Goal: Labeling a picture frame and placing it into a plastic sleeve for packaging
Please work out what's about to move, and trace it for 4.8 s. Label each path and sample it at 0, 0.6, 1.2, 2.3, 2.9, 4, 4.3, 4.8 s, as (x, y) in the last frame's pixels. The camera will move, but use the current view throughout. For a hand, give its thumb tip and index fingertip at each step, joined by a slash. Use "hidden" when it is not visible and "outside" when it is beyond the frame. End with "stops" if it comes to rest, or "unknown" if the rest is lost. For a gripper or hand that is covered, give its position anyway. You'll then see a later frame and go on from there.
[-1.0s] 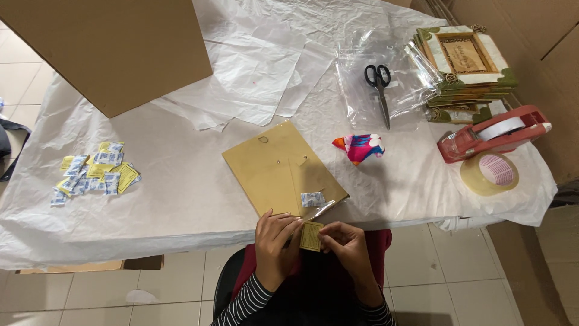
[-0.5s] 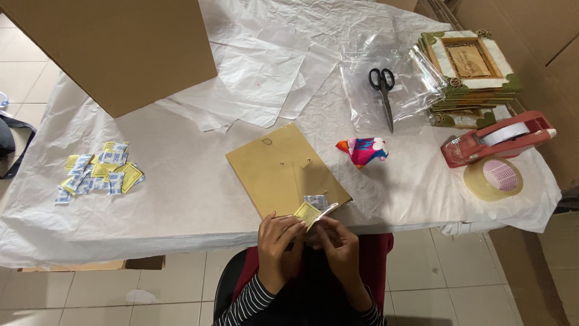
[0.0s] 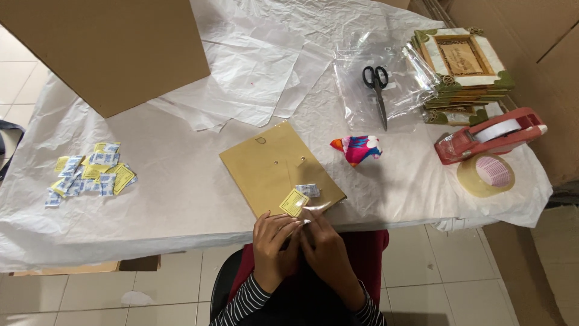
picture frame in clear plastic sleeve: (281, 174) (281, 178) (300, 196) (317, 172) (330, 166) (335, 196) (349, 183) (353, 174)
small yellow label: (294, 203) (295, 204) (302, 208) hidden (284, 167) hidden hidden hidden
left hand: (300, 228)/(299, 224) (294, 237)/(299, 229) (266, 233)/(282, 232) (290, 173)/(273, 177) (348, 245)/(352, 239) (339, 206)/(328, 187) (347, 188)/(342, 182) (347, 165)/(338, 166)
right hand: (300, 232)/(301, 208) (324, 218)/(340, 189) (347, 208)/(360, 197) (323, 204)/(343, 188) (353, 205)/(370, 179) (350, 199)/(348, 193) (358, 185)/(362, 181) (366, 162)/(366, 166)

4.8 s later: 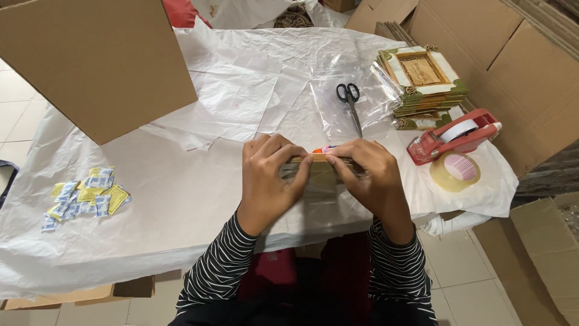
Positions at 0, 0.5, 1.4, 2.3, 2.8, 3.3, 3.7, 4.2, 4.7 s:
picture frame in clear plastic sleeve: (318, 166) (326, 168) (324, 168) (320, 167) (335, 159) (333, 157) stops
left hand: (312, 157)/(305, 159) (312, 156)/(304, 161) (312, 155)/(303, 161) (310, 153)/(302, 158) (312, 151)/(309, 155) (313, 147)/(310, 152) stops
right hand: (329, 155)/(330, 158) (346, 157)/(351, 161) (341, 159)/(345, 160) (332, 154)/(338, 156) (357, 147)/(375, 145) (428, 145)/(427, 153) (427, 135)/(420, 142) (425, 137)/(417, 141) (425, 136)/(413, 144)

